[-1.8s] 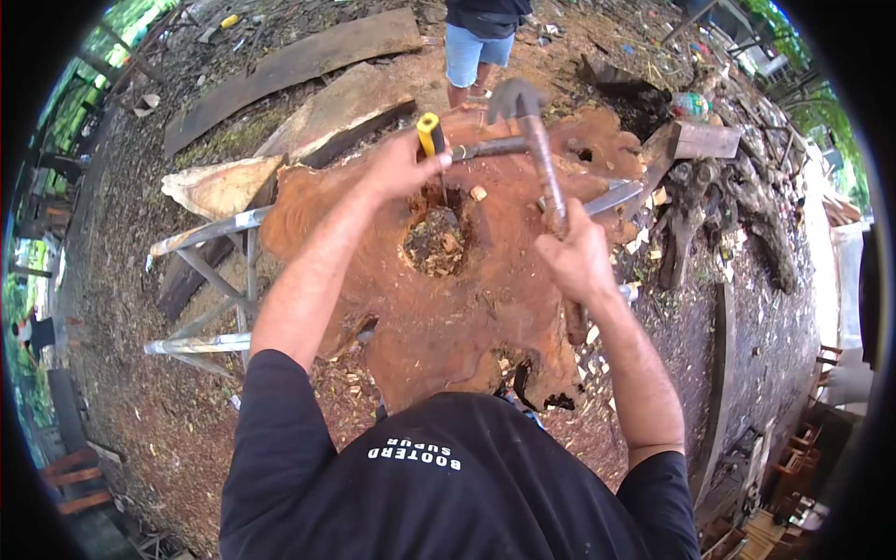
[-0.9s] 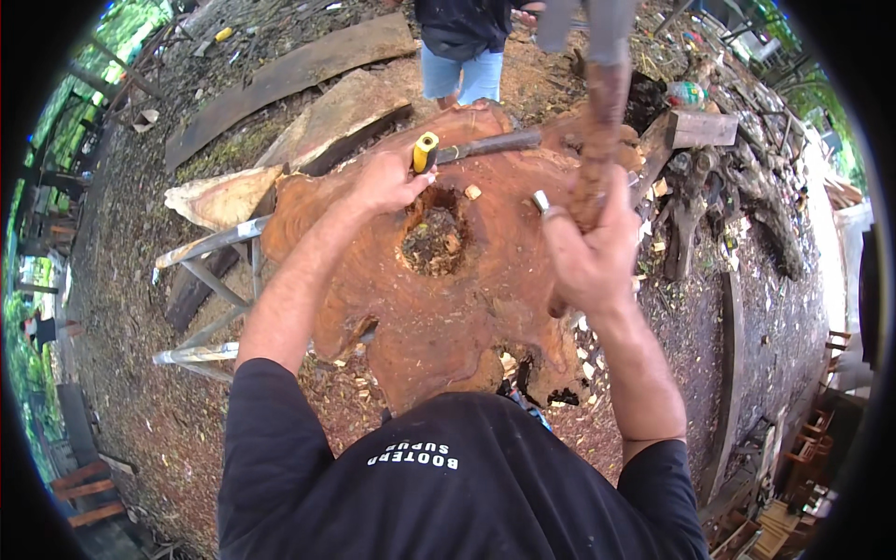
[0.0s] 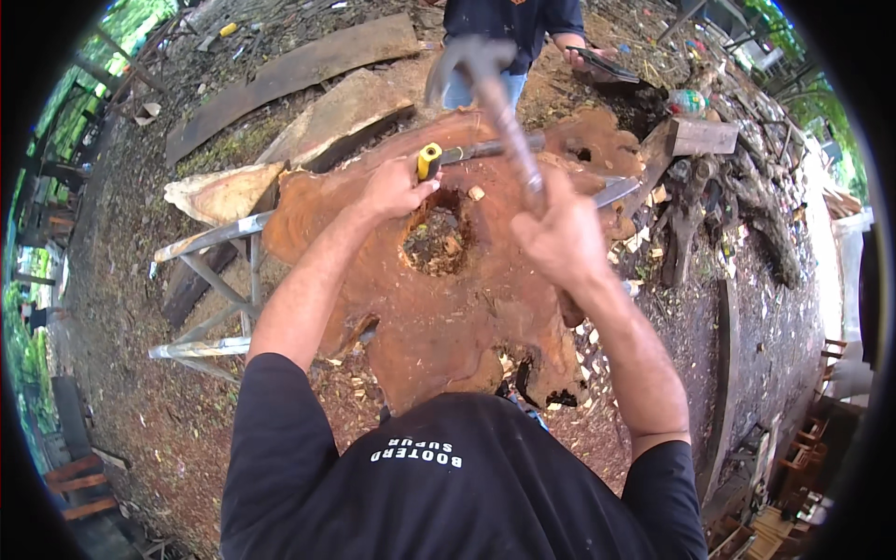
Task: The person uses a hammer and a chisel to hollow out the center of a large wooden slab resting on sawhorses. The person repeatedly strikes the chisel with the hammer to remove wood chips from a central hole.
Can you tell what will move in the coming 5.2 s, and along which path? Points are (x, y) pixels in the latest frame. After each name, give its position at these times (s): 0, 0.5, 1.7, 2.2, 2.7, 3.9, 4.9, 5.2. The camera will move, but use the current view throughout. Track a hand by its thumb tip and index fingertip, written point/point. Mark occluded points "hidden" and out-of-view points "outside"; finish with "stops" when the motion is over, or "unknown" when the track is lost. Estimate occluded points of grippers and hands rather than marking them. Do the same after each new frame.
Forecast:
chisel with yellow and black handle: (427, 168) (431, 167) (442, 206) (413, 151) (428, 150) (407, 152) (381, 167) (359, 190)
dark claw hammer with brown wooden handle: (521, 161) (498, 181) (506, 209) (555, 226) (553, 258) (566, 293) (553, 307) (535, 311)
left hand: (436, 180)/(433, 169) (440, 180)/(437, 168) (449, 212)/(444, 188) (426, 158)/(418, 144) (452, 157)/(418, 142) (426, 144)/(411, 136) (395, 159)/(388, 139) (375, 198)/(360, 179)
right hand: (527, 211)/(537, 195) (506, 223)/(525, 205) (504, 247)/(524, 236) (550, 262)/(555, 242) (543, 293)/(549, 280) (552, 321)/(554, 309) (545, 336)/(545, 324) (533, 345)/(545, 329)

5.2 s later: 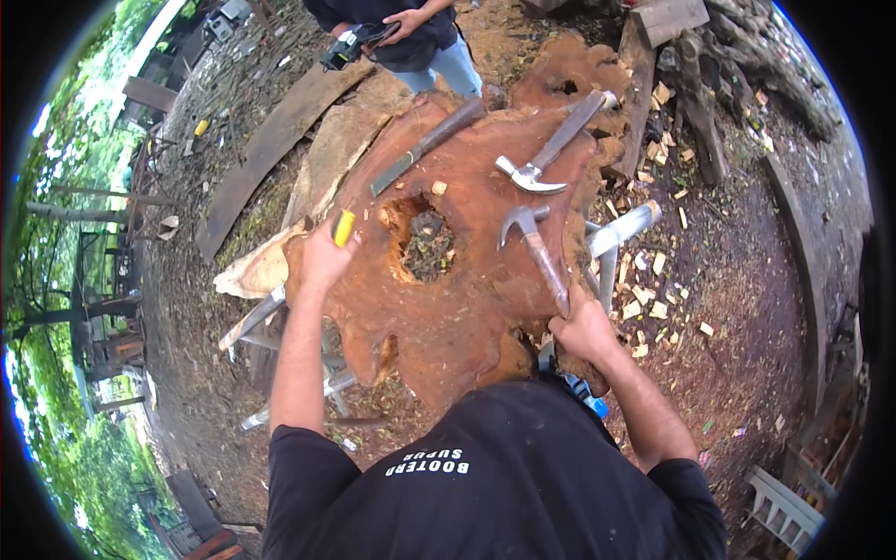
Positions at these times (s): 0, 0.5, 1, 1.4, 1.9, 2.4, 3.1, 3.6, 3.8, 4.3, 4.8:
chisel with yellow and black handle: (342, 234) (377, 300) (368, 342) (374, 251) (394, 244) (405, 269) (423, 269) (421, 253) (425, 255) (435, 260) (439, 268)
dark claw hammer with brown wooden handle: (549, 277) (547, 269) (555, 267) (565, 272) (573, 272) (548, 282) (483, 306) (465, 294) (472, 300) (474, 291) (483, 299)
left hand: (356, 234)/(339, 224) (389, 300)/(367, 282) (367, 326)/(364, 312) (379, 239)/(379, 223) (403, 243)/(399, 222) (427, 278)/(418, 259) (439, 282)/(423, 242) (436, 277)/(426, 247) (441, 271)/(428, 248) (445, 270)/(433, 246) (451, 276)/(440, 255)
right hand: (556, 313)/(568, 291) (558, 307)/(575, 286) (559, 296)/(578, 276) (566, 298)/(580, 276) (575, 299)/(586, 273) (546, 330)/(562, 312) (508, 359)/(531, 330) (482, 351)/(513, 322) (493, 342)/(519, 322) (491, 329)/(522, 308) (496, 325)/(525, 304)

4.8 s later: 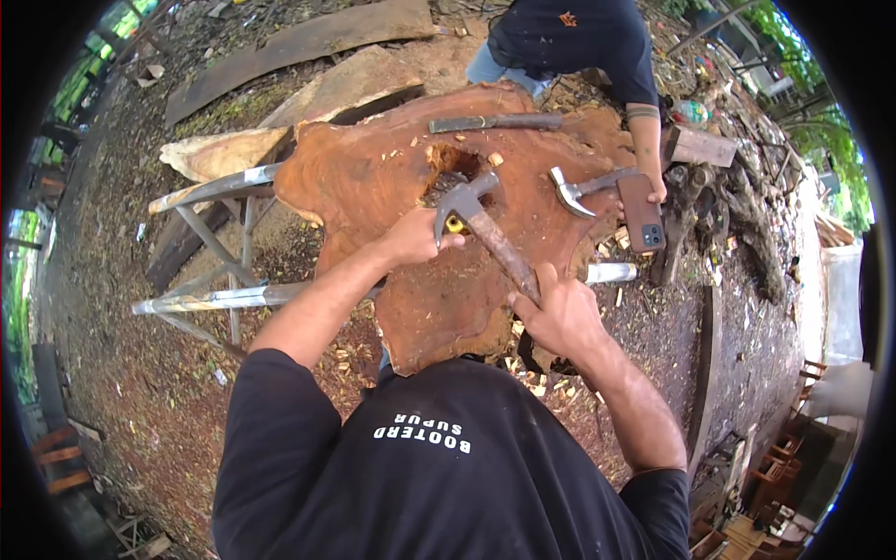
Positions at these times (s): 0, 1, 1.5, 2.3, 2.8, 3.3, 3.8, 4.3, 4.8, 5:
chisel with yellow and black handle: (454, 224) (469, 179) (488, 187) (468, 205) (458, 215) (485, 167) (505, 186) (493, 186) (458, 188) (480, 159)
dark claw hammer with brown wooden handle: (511, 263) (593, 277) (624, 252) (548, 253) (531, 266) (616, 268) (632, 243) (600, 212) (572, 240) (616, 238)
left hand: (466, 235)/(457, 213) (489, 189)/(467, 161) (516, 204)/(486, 172) (517, 221)/(497, 192) (480, 227)/(463, 205) (521, 182)/(487, 152) (539, 205)/(506, 185) (524, 203)/(493, 194) (486, 197)/(465, 194) (516, 168)/(492, 167)
right hand: (516, 290)/(544, 283) (580, 309)/(595, 319) (602, 297)/(619, 297) (553, 285)/(581, 277) (539, 296)/(562, 295) (601, 291)/(604, 300) (613, 284)/(621, 287) (584, 259)/(604, 250) (564, 280)/(584, 281) (599, 262)/(615, 276)

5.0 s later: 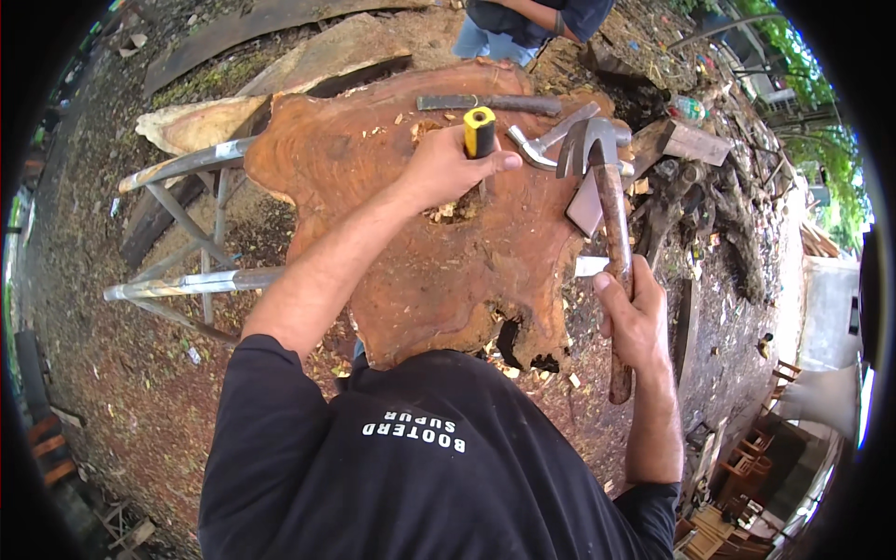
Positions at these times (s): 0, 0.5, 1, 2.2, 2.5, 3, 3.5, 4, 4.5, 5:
chisel with yellow and black handle: (477, 144) (497, 156) (463, 153) (452, 153) (353, 104) (493, 298) (509, 280) (558, 253) (523, 192) (508, 172)
dark claw hammer with brown wooden handle: (616, 245) (646, 213) (614, 197) (579, 210) (543, 284) stops
left hand: (516, 158)/(490, 154) (533, 175)/(501, 163) (497, 164)/(470, 163) (486, 157)/(463, 159) (399, 89)/(394, 88) (493, 302)/(517, 273) (385, 162)/(381, 130) (329, 100)/(315, 88) (320, 101)/(310, 89) (320, 102)/(311, 89)
right hand: (597, 270)/(610, 284) (607, 259)/(624, 260) (593, 248)/(614, 243) (569, 251)/(589, 248) (541, 308)/(557, 300) (527, 306)/(516, 283) (525, 315)/(526, 296) (584, 278)/(580, 245) (559, 202)/(541, 187) (546, 191)/(541, 178)

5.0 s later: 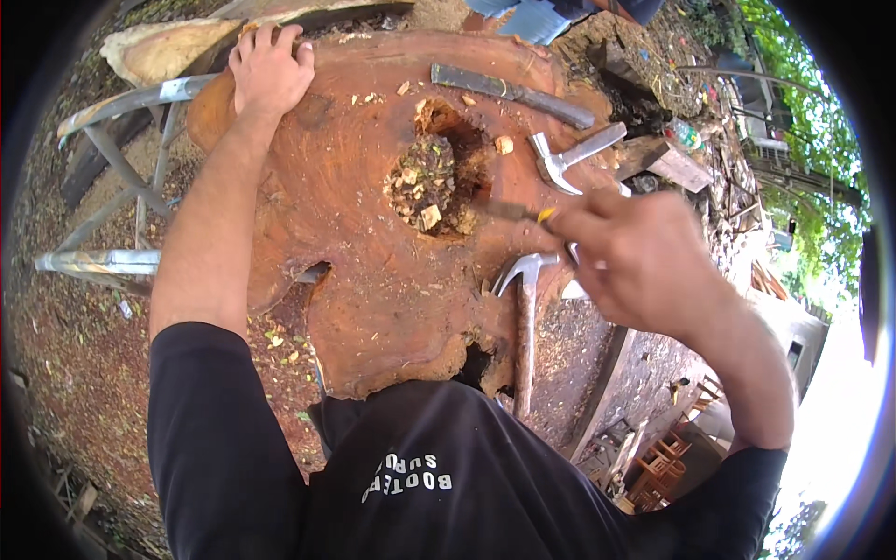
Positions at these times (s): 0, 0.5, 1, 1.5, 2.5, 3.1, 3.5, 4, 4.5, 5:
chisel with yellow and black handle: (549, 217) (516, 229) (525, 220) (515, 215) (642, 207) (525, 268) (518, 294) (521, 227) (508, 277) (524, 225)
right hand: (589, 259)/(587, 240) (545, 250)/(555, 246) (559, 253)/(546, 225) (525, 220)/(529, 202) (773, 294)/(757, 308) (571, 267)/(526, 273) (585, 370)/(541, 360) (555, 215)/(524, 223) (581, 320)/(541, 317) (561, 196)/(519, 226)

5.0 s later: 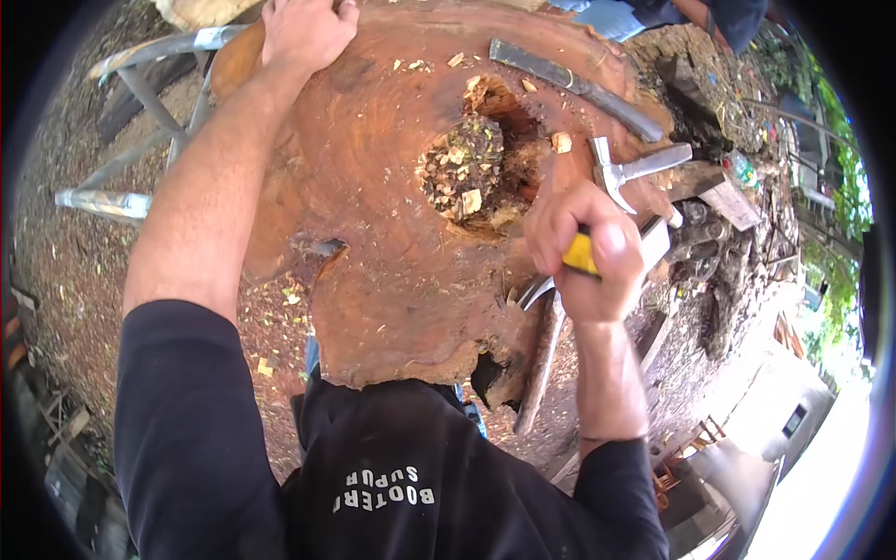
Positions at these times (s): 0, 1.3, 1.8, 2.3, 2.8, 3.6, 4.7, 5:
chisel with yellow and black handle: (563, 244) (560, 272) (545, 255) (553, 268) (591, 249) (508, 235) (516, 255) (555, 228)
right hand: (615, 219)/(556, 242) (666, 326)/(620, 304) (591, 239)/(549, 238) (573, 252)/(558, 267) (734, 328)/(696, 302) (534, 208)/(524, 213) (558, 288)/(549, 293) (673, 252)/(640, 259)

